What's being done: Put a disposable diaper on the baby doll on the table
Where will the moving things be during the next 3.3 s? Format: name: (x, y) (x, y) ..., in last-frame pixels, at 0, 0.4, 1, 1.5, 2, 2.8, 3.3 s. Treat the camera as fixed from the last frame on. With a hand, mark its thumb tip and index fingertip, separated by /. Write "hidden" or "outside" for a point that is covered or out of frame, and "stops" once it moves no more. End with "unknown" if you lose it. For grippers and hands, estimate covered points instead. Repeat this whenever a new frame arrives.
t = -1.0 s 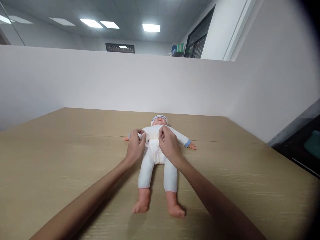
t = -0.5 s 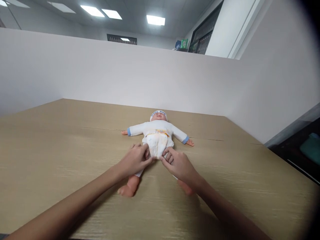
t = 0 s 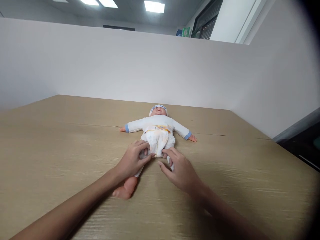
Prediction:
left hand: (155, 153)/(148, 156) (154, 154)/(151, 155) (152, 151)/(143, 145) (153, 151)/(152, 151) (149, 145)/(152, 146) (149, 145)/(146, 146) (138, 132)/(135, 124)
right hand: (161, 162)/(161, 155) (159, 164)/(158, 155) (164, 153)/(169, 149) (164, 154)/(164, 154) (164, 151)/(167, 155) (166, 151)/(168, 153) (178, 134)/(183, 126)

